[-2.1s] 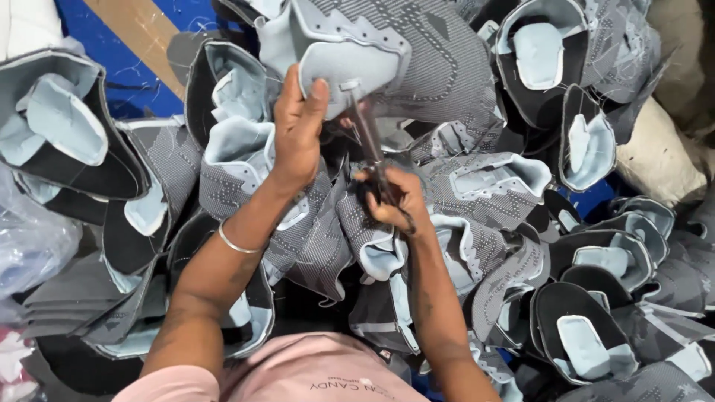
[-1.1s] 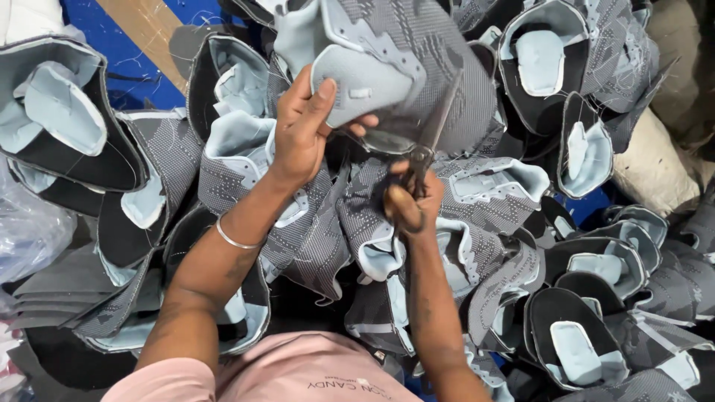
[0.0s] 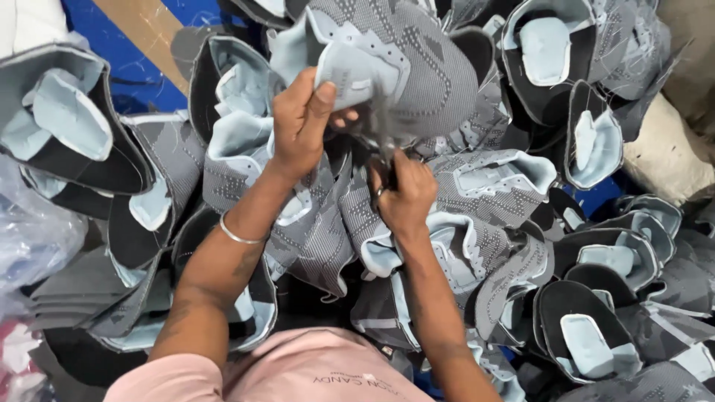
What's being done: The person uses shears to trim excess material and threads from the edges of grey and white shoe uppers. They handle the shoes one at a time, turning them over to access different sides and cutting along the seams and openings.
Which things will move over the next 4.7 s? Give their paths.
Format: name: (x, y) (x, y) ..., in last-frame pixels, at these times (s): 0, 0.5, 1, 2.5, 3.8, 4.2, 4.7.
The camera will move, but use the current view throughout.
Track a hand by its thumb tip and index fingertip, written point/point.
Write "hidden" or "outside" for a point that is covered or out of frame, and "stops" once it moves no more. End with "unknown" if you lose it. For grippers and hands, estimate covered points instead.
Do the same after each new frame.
large metal shears: (383, 145) (468, 140) (461, 135) (452, 130) (446, 149) (382, 219) (369, 197)
grey knit shoe upper: (380, 69) (389, 85) (389, 98) (378, 112) (368, 124) (379, 116) (373, 123)
left hand: (330, 88)/(345, 82) (379, 123)/(373, 92) (350, 90)/(331, 44) (344, 124)/(341, 94) (369, 136)/(359, 136) (363, 133)/(359, 133) (362, 147)/(353, 148)
right hand: (369, 164)/(394, 150) (425, 158)/(431, 148) (408, 163)/(416, 123) (406, 161)/(405, 121) (414, 156)/(412, 145) (416, 238)/(356, 242) (384, 221)/(350, 218)

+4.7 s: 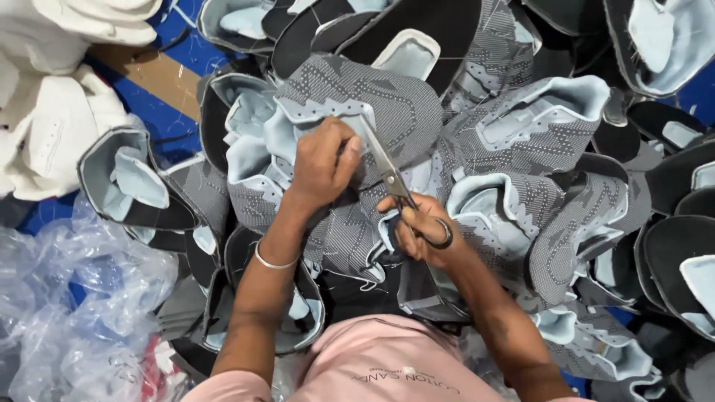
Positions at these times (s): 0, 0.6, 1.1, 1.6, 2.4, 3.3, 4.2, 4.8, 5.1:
large metal shears: (394, 184) (404, 177) (405, 167) (403, 170) (523, 79) (487, 94) (425, 207) (406, 207) (404, 201)
grey knit shoe upper: (363, 114) (373, 106) (374, 107) (373, 108) (344, 139) (364, 161) (352, 138) (358, 139) (360, 134)
left hand: (359, 142)/(351, 145) (376, 100)/(373, 86) (369, 97)/(361, 94) (366, 99)/(358, 96) (307, 139)/(319, 131) (300, 151)/(301, 97) (366, 156)/(365, 152) (365, 144)/(358, 145) (363, 151)/(364, 145)
right hand: (411, 207)/(383, 209) (442, 191)/(389, 206) (445, 178)/(386, 189) (439, 180)/(383, 190) (502, 97)/(486, 78) (460, 113)/(449, 86) (444, 238)/(412, 226) (415, 228)/(394, 225) (412, 222)/(394, 222)

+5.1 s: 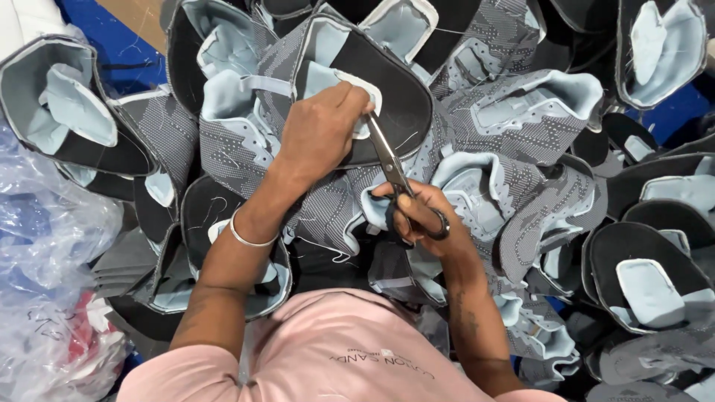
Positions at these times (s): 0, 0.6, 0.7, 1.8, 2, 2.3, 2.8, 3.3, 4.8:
large metal shears: (392, 173) (416, 199) (403, 191) (447, 149) (473, 106) (407, 25) (455, 174) (487, 213) (419, 211)
grey knit shoe upper: (357, 92) (352, 91) (353, 91) (329, 80) (331, 82) (316, 75) (346, 170) (370, 166) (397, 156)
left hand: (358, 112)/(361, 106) (364, 119)/(358, 112) (363, 114)/(358, 109) (360, 126)/(334, 57) (366, 126)/(354, 66) (360, 117)/(350, 65) (366, 144)/(363, 99) (408, 211)/(429, 115) (393, 155)/(387, 145)
right hand: (401, 196)/(377, 194) (439, 229)/(402, 220) (433, 214)/(389, 217) (417, 184)/(419, 165) (438, 111)/(474, 79) (390, 71)/(413, 36) (428, 195)/(443, 179) (421, 231)/(437, 218) (446, 236)/(414, 244)

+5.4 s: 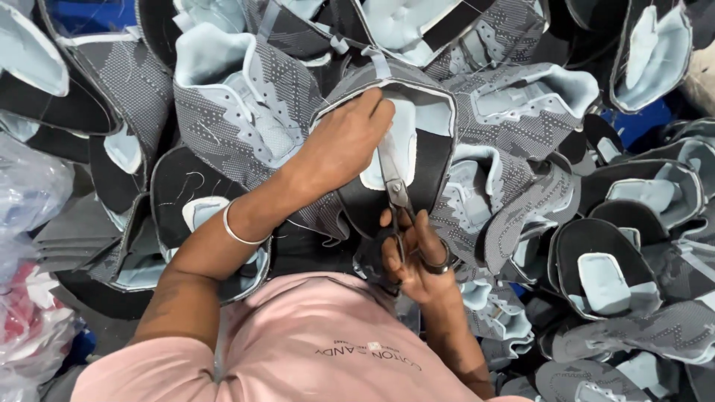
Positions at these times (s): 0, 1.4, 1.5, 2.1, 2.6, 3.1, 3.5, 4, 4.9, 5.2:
large metal shears: (398, 190) (468, 223) (469, 234) (437, 223) (411, 207) (401, 195) (403, 199) (391, 198) (399, 206) (392, 195)
grey knit shoe upper: (391, 145) (381, 199) (368, 178) (363, 140) (364, 139) (359, 140) (360, 142) (359, 141) (366, 142) (366, 141)
left hand: (386, 126)/(379, 120) (426, 182)/(497, 143) (411, 151)/(456, 113) (365, 144)/(359, 128) (375, 142)/(371, 132) (364, 137)/(366, 111) (364, 141)/(366, 123) (364, 140)/(364, 123) (366, 138)/(360, 132) (367, 136)/(361, 132)
right hand: (426, 212)/(384, 220) (442, 234)/(431, 229) (434, 257)/(432, 238) (419, 274)/(408, 247) (448, 227)/(406, 244) (432, 208)/(398, 232) (432, 216)/(399, 237) (381, 238)/(383, 234) (433, 225)/(398, 245) (422, 216)/(389, 232)

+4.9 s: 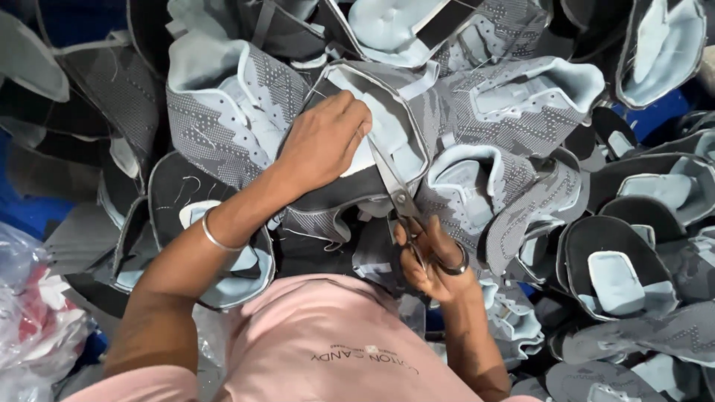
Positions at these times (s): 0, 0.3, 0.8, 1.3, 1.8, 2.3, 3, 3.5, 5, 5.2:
large metal shears: (402, 199) (395, 187) (416, 199) (409, 197) (408, 188) (410, 193) (501, 191) (472, 162) (481, 150) (477, 150)
grey knit shoe upper: (366, 134) (366, 133) (365, 139) (365, 139) (364, 127) (367, 132) (419, 147) (393, 152) (426, 107) (421, 109)
left hand: (367, 129)/(361, 124) (368, 128)/(362, 124) (267, 76)/(214, 9) (308, 50)/(305, 40) (353, 57)/(346, 43) (281, 79)/(337, 53) (362, 102)/(347, 108) (269, 76)/(230, 0) (398, 136)/(399, 82) (384, 132)/(388, 100)
right hand: (438, 218)/(401, 239) (426, 209)/(392, 226) (430, 229)/(404, 232) (416, 228)/(398, 231) (413, 218)/(394, 217) (416, 221)/(393, 216) (481, 212)/(460, 191) (436, 206)/(443, 197) (443, 173)/(436, 150) (435, 174)/(436, 149)

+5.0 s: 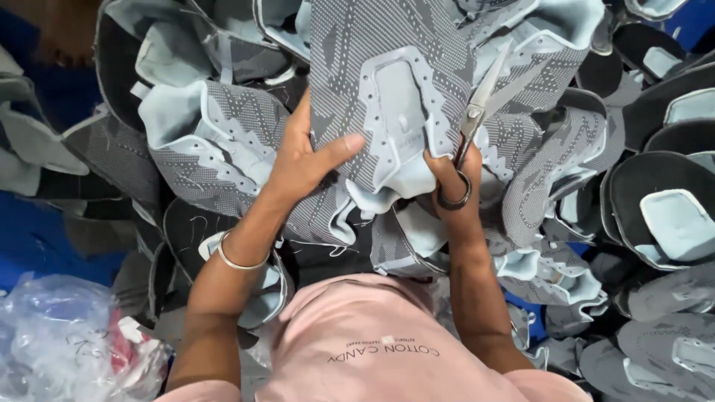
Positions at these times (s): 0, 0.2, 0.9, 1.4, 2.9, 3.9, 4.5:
large metal shears: (473, 116) (473, 116) (439, 212) (534, 157) (498, 128) (508, 128) (381, 176)
grey knit shoe upper: (385, 95) (386, 95) (368, 90) (440, 170) (378, 82) hidden outside
grey knit shoe upper: hidden hidden hidden hidden hidden (374, 127) (393, 110)
left hand: (358, 138)/(350, 78) (349, 134)/(349, 97) (327, 129)/(338, 110) (378, 193)/(414, 183) (293, 56)/(275, 86) unknown
right hand: (434, 154)/(425, 129) (430, 155)/(429, 126) (432, 269)/(407, 230) (476, 212)/(469, 161) (477, 162)/(456, 133) (486, 163)/(468, 133) (377, 200)/(401, 170)

